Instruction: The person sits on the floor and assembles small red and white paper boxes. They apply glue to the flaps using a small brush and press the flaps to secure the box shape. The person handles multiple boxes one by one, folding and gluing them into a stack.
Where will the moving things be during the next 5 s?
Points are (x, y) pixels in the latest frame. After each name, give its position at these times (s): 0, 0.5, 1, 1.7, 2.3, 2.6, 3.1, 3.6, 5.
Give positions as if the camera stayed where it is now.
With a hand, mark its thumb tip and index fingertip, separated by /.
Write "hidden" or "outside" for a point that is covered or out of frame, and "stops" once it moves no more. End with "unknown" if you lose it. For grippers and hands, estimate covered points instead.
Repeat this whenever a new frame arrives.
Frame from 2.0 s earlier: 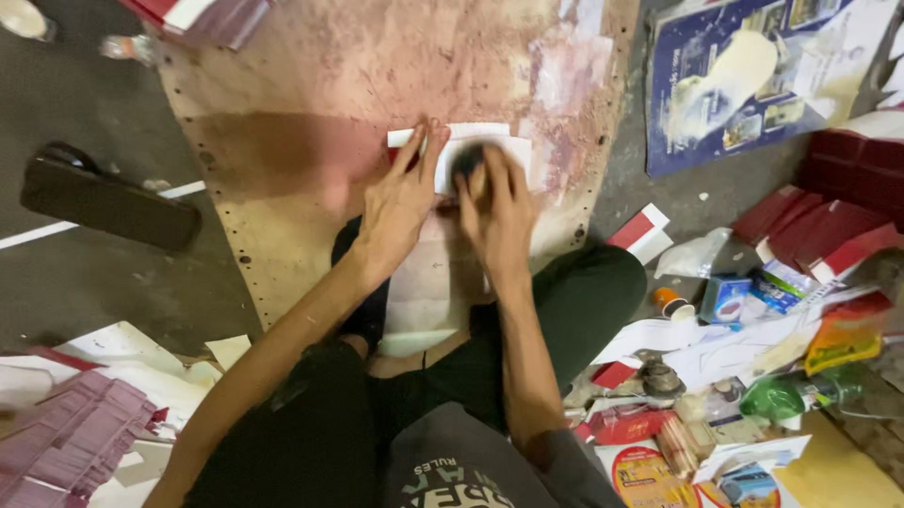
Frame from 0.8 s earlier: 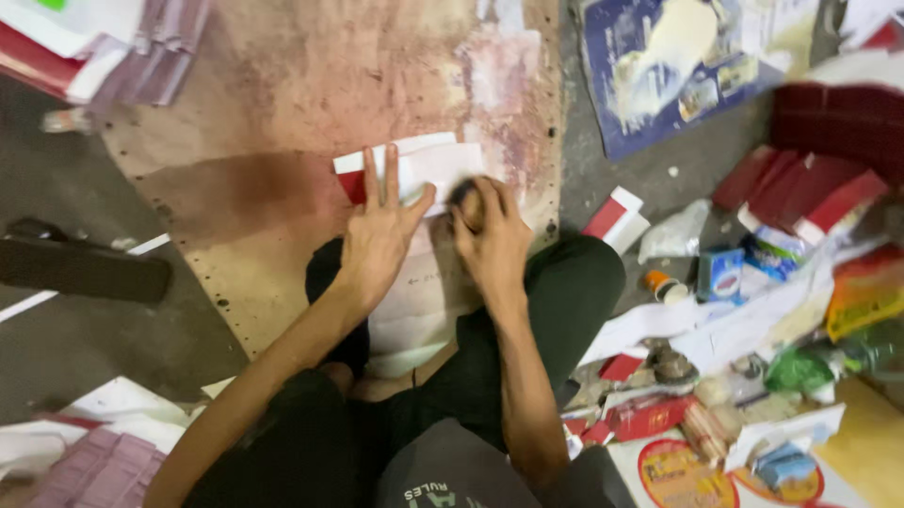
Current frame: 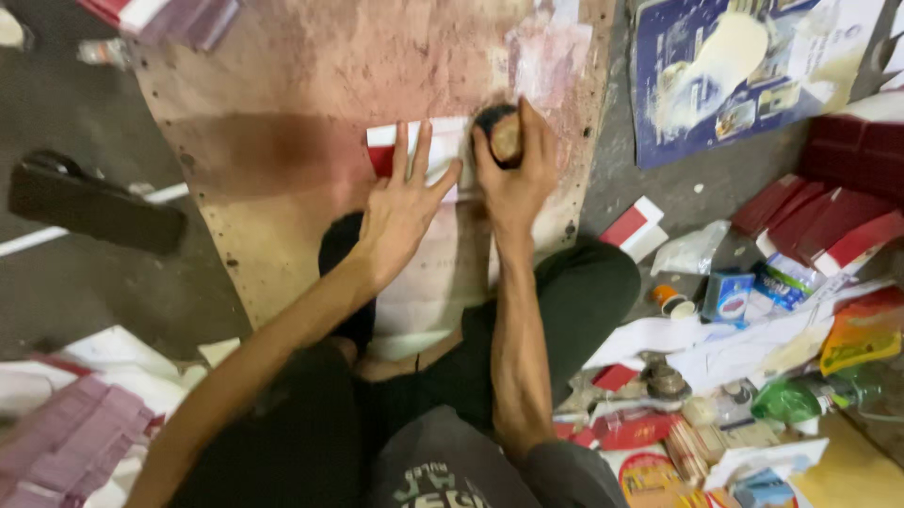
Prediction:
round glue brush with wooden handle: (501, 135) (486, 189) (671, 117) stops
bunch of flat red and white box blanks: (435, 158) (438, 153) (447, 160) (454, 161) (454, 167) (448, 169) (367, 234) (355, 234) (348, 183)
left hand: (416, 196)/(445, 151) (412, 194)/(406, 115) (438, 191)/(434, 158) (429, 165)/(457, 117) (441, 149)/(464, 120) (420, 178)/(437, 141) (364, 251)/(371, 219) (352, 252)/(353, 226) (333, 226)/(328, 186)
right hand: (486, 136)/(534, 106) (459, 184)/(506, 162) (589, 148)/(609, 126) (440, 237)/(491, 188) (456, 226)/(511, 191) (435, 246)/(462, 226) (399, 255)/(398, 237) (391, 253)/(390, 235) (409, 221)/(413, 208)

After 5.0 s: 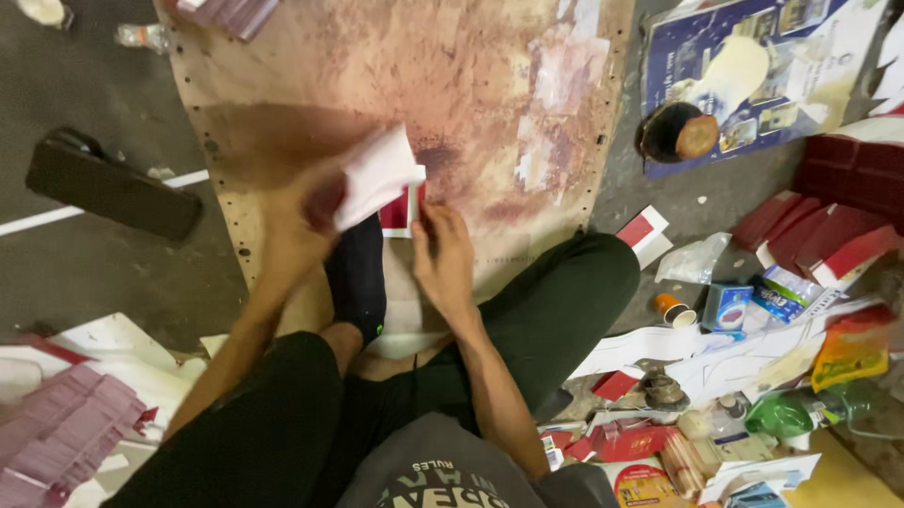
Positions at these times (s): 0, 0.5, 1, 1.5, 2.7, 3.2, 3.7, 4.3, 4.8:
bunch of flat red and white box blanks: (367, 181) (390, 200) (374, 185) (367, 181) (385, 215) (384, 210) (373, 193) (355, 182) (364, 186)
left hand: (350, 222)/(347, 183) (363, 215)/(353, 183) (364, 218)/(360, 192) (366, 225)/(363, 193) (372, 238)/(367, 206) (369, 229)/(362, 202) (342, 206)/(339, 180) (340, 199)/(326, 169) (334, 216)/(343, 170)
right hand: (427, 220)/(431, 208) (430, 223)/(429, 211) (430, 227)/(429, 212) (429, 218)/(426, 200) (429, 223)/(428, 203) (427, 211)/(426, 192) (471, 212)/(470, 191) (877, 257)/(857, 172) (645, 471)/(644, 392)

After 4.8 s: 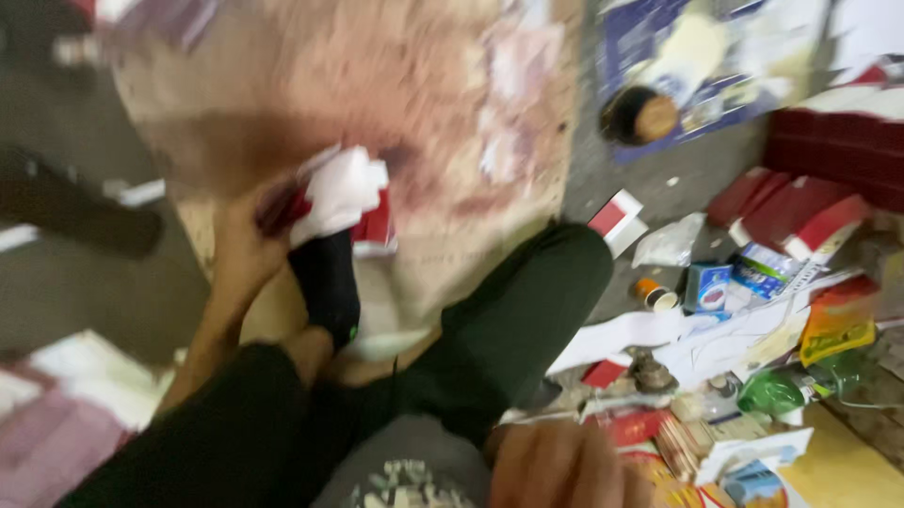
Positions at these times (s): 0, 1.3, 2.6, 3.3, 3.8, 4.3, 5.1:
bunch of flat red and white box blanks: (328, 193) (320, 176) (355, 212) (344, 198) (352, 206) stops
left hand: (299, 226)/(304, 179) (326, 228)/(313, 190) (348, 233)/(324, 201) (353, 240)/(335, 218) (339, 226)/(321, 202) stops
right hand: (609, 477)/(602, 393) (390, 218)/(387, 201) (393, 217)/(392, 199) (392, 224)/(390, 198) (389, 220)/(388, 202) (387, 220)/(385, 196) (385, 219)/(386, 194)

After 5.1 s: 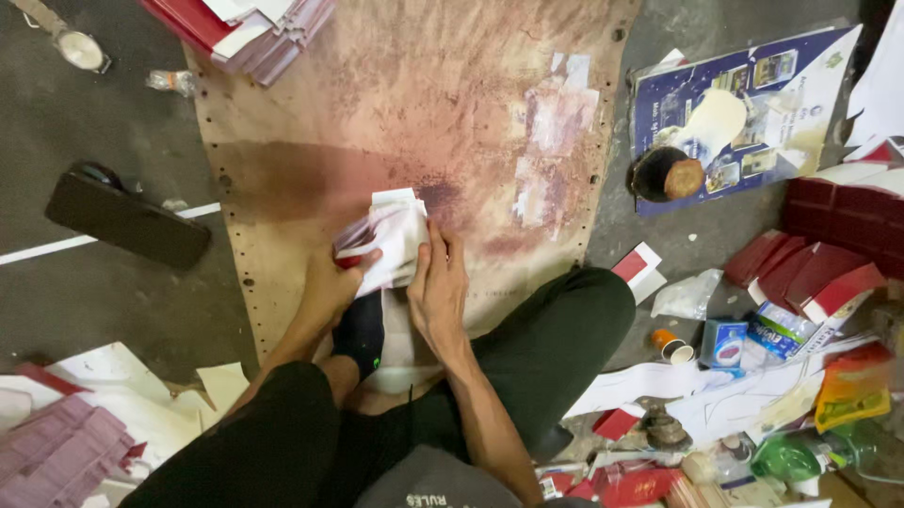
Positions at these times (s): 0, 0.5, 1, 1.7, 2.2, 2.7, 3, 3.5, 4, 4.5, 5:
bunch of flat red and white box blanks: (381, 243) (383, 244) (376, 240) (343, 217) (356, 214) (381, 237) (385, 237) (385, 238) (351, 208) (356, 226) hidden
left hand: (368, 255)/(355, 229) (368, 254)/(358, 226) (359, 253)/(352, 223) (343, 248)/(337, 217) (342, 238)/(334, 204) (356, 243)/(343, 211) (358, 246)/(345, 217) (385, 264)/(370, 245) (339, 226)/(320, 203) (347, 234)/(339, 224) unknown
right hand: (417, 255)/(421, 231) (414, 258)/(421, 234) (418, 257)/(422, 233) (413, 264)/(421, 243) (445, 372)/(433, 334) (427, 248)/(437, 239) (425, 257)/(426, 237) (422, 256)/(421, 236) (412, 254)/(424, 233) (395, 275)/(402, 254) (424, 266)/(425, 242)

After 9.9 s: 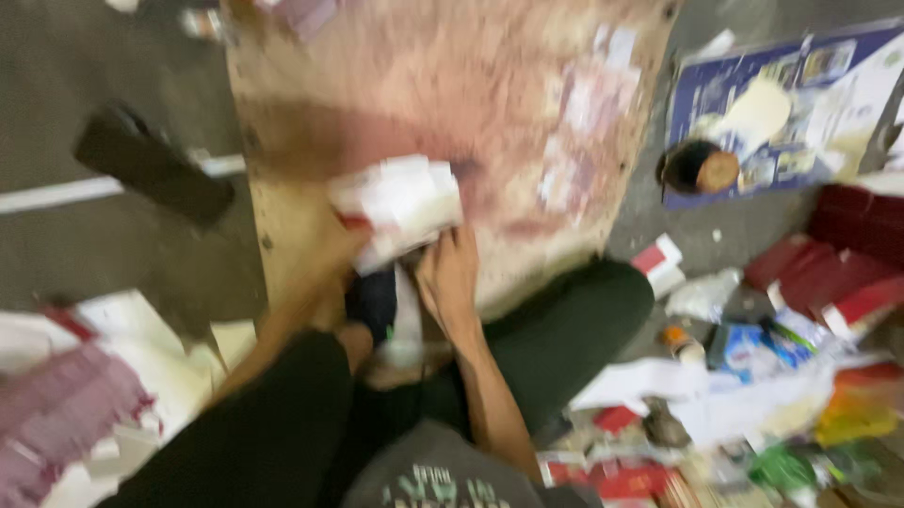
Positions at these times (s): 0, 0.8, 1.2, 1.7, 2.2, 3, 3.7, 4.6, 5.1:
bunch of flat red and white box blanks: hidden hidden hidden (381, 201) (365, 177) (359, 170) (388, 194) (369, 173) (383, 186)

